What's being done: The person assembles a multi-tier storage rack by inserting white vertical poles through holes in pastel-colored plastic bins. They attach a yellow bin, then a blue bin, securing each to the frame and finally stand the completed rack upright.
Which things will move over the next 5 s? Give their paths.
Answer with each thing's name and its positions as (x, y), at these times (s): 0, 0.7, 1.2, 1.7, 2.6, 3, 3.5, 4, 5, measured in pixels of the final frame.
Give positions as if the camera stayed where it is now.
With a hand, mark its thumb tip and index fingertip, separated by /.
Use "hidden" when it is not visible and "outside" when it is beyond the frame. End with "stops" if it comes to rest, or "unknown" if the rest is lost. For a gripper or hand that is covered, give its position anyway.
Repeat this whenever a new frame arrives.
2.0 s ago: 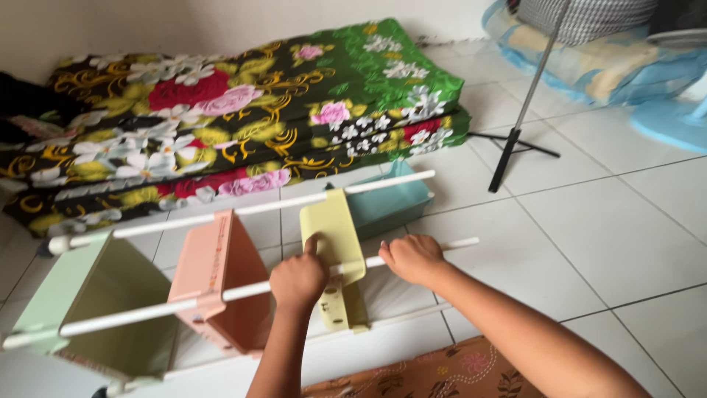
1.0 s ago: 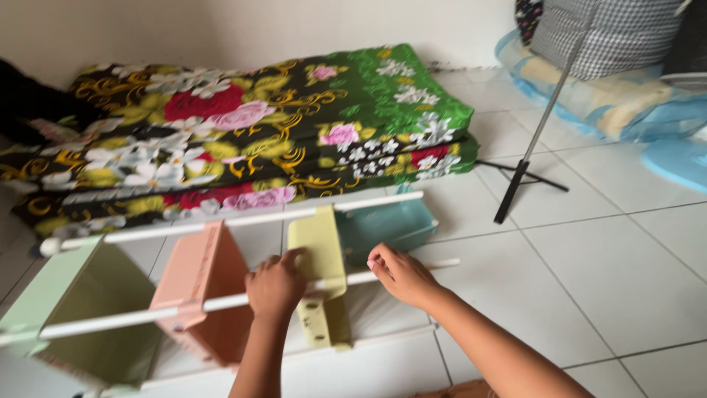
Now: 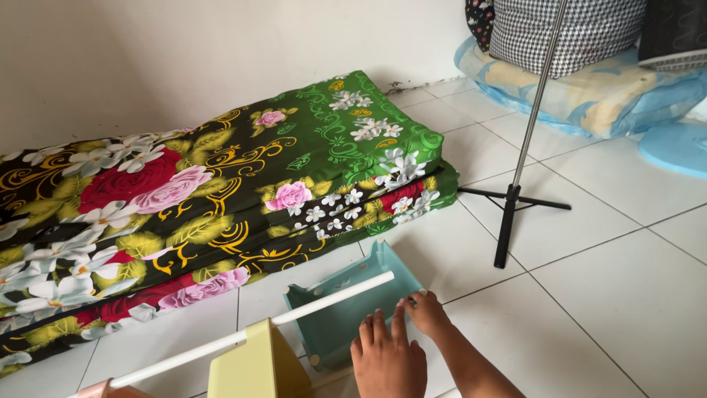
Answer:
white pole rack with green, pink and yellow bins: (226, 370) outside outside outside outside outside outside outside outside
light blue plastic bin: (351, 304) (411, 313) (514, 365) outside outside outside outside outside outside
left hand: (413, 346)/(396, 301) outside/(417, 392) outside/(400, 385) outside outside outside/(496, 392) outside/(525, 393) outside outside
right hand: (401, 301)/(409, 294) (454, 299)/(464, 293) (557, 352)/(577, 336) outside outside/(619, 388) (630, 367)/(643, 340) (535, 380)/(526, 392) outside outside

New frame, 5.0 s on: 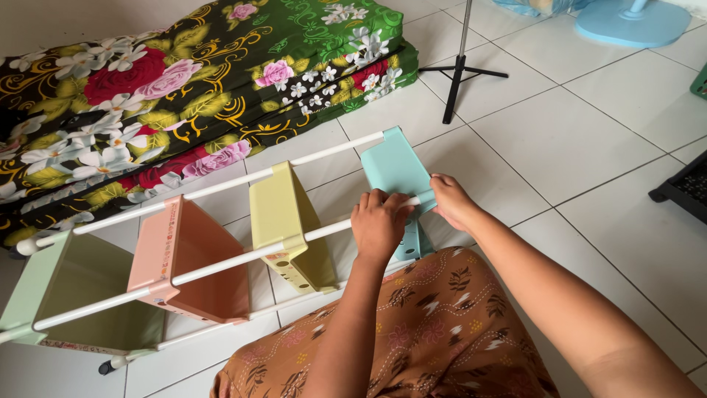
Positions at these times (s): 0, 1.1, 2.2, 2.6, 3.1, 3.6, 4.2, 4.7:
white pole rack with green, pink and yellow bins: (199, 263) (194, 261) (194, 251) (195, 249) (198, 243) (199, 247) (192, 256) (186, 258)
light blue plastic bin: (398, 186) (397, 192) (391, 200) (391, 206) (400, 208) (395, 202) (388, 187) (387, 185)
left hand: (410, 208)/(403, 199) (372, 148)/(366, 139) (381, 144)/(376, 144) (396, 133)/(373, 146) (400, 135)/(373, 142) (389, 133)/(376, 137) (388, 192)/(384, 178) (385, 191)/(377, 176)
right hand: (432, 182)/(422, 185) (399, 150)/(415, 131) (390, 154)/(406, 145) (395, 159)/(402, 159) (395, 159)/(404, 159) (394, 156)/(403, 153) (408, 170)/(411, 180) (408, 170)/(413, 177)

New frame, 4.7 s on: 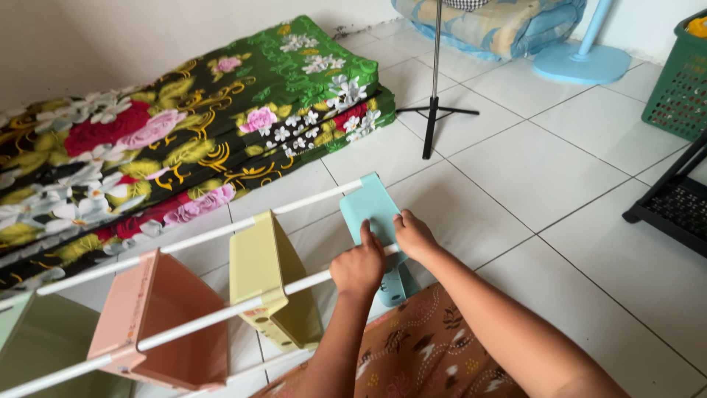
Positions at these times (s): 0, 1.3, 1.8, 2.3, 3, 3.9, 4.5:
white pole rack with green, pink and yellow bins: (170, 321) (175, 323) (174, 322) (173, 324) (166, 322) (150, 347) (154, 335)
left hand: (373, 238)/(364, 223) (353, 243)/(340, 261) (347, 246)/(346, 270) (351, 248)/(348, 268) (354, 264)/(349, 284) (319, 203)/(306, 209) (322, 225)/(310, 221)
right hand: (395, 214)/(400, 220) (395, 211)/(398, 223) (395, 212)/(397, 224) (396, 216)/(401, 223) (389, 218)/(403, 216) (391, 203)/(390, 206) (382, 176)/(381, 190)

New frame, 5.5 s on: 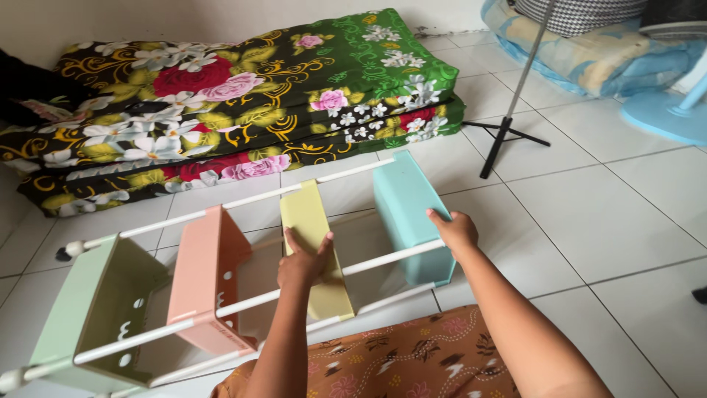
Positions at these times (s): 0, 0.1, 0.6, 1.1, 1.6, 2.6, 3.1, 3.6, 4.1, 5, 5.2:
white pole rack with green, pink and yellow bins: (221, 283) (223, 282) (220, 279) (217, 270) (199, 260) (196, 274) (203, 272) (204, 279) (208, 279) (205, 287) (204, 286)
light blue plastic bin: (412, 219) (413, 222) (408, 229) (405, 224) (402, 217) (412, 233) (415, 233) (410, 227) stops
left hand: (335, 238)/(283, 228) (340, 242)/(287, 229) (339, 252)/(293, 234) (335, 253)/(289, 231) (331, 267)/(283, 241) (391, 212)/(391, 199) (398, 224)/(398, 212) (400, 242)/(400, 228) (409, 245)/(414, 229) stops
right hand: (427, 214)/(438, 226) (425, 219)/(438, 231) (419, 233)/(441, 243) (417, 236)/(437, 244) (413, 247)/(430, 224) (420, 231)/(456, 194) (429, 229)/(430, 206) (427, 246)/(431, 222) (429, 248)/(434, 225) (436, 248)/(432, 228) (437, 247)/(432, 230)

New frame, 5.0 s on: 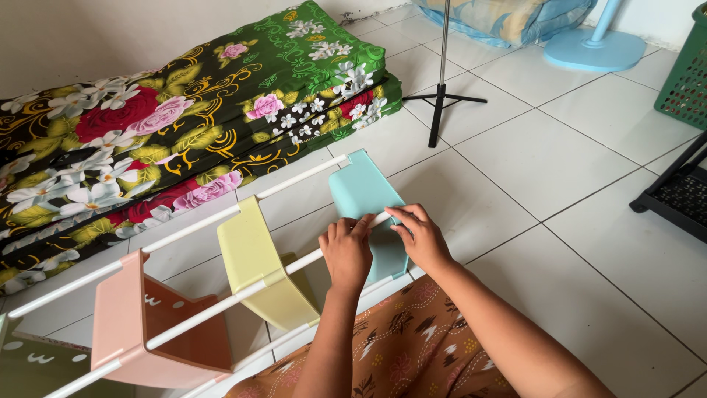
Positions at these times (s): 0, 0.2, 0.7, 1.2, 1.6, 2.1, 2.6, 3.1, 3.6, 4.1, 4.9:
white pole rack with green, pink and yellow bins: (170, 325) (168, 324) (164, 322) (165, 323) (166, 323) (166, 320) (167, 323) (166, 311) (163, 285) (164, 285) (167, 291)
left hand: (365, 232)/(371, 216) (365, 232)/(372, 217) (366, 235)/(372, 221) (367, 236)/(373, 223) (367, 237)/(372, 223) (367, 237)/(373, 222) (364, 227)/(367, 219) (340, 168)/(338, 162) (347, 161)/(344, 166) stops
right hand: (396, 227)/(387, 209) (397, 226)/(387, 211) (392, 226)/(387, 212) (394, 228)/(388, 213) (390, 229)/(385, 216) (387, 232)/(384, 217) (377, 190)/(377, 176) (364, 176)/(376, 163) stops

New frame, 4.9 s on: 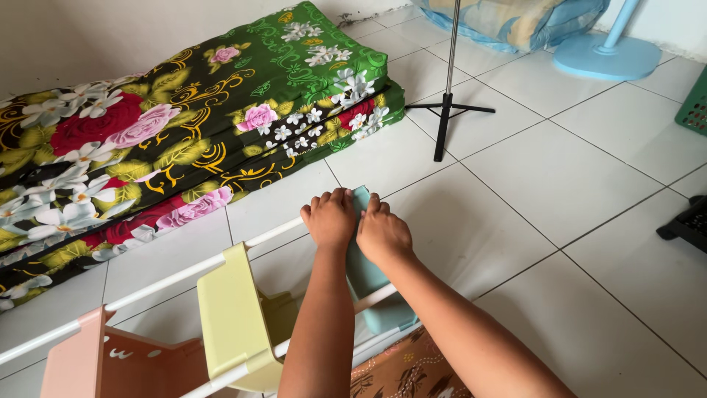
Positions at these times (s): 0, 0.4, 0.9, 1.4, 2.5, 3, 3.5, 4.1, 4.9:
white pole rack with green, pink and yellow bins: (128, 363) (127, 368) (125, 367) (126, 365) (132, 352) (126, 373) (122, 393) (115, 391) (111, 386)
light blue plastic bin: (373, 265) (373, 267) (372, 270) (372, 272) (374, 282) (367, 279) (361, 262) stops
left hand: (347, 193)/(344, 197) (346, 196)/(344, 200) (345, 197)/(343, 201) (350, 196)/(342, 201) (366, 191)/(335, 196) (347, 216)/(335, 201) (342, 265)/(323, 248) (343, 264)/(325, 253) (332, 279)/(318, 289)

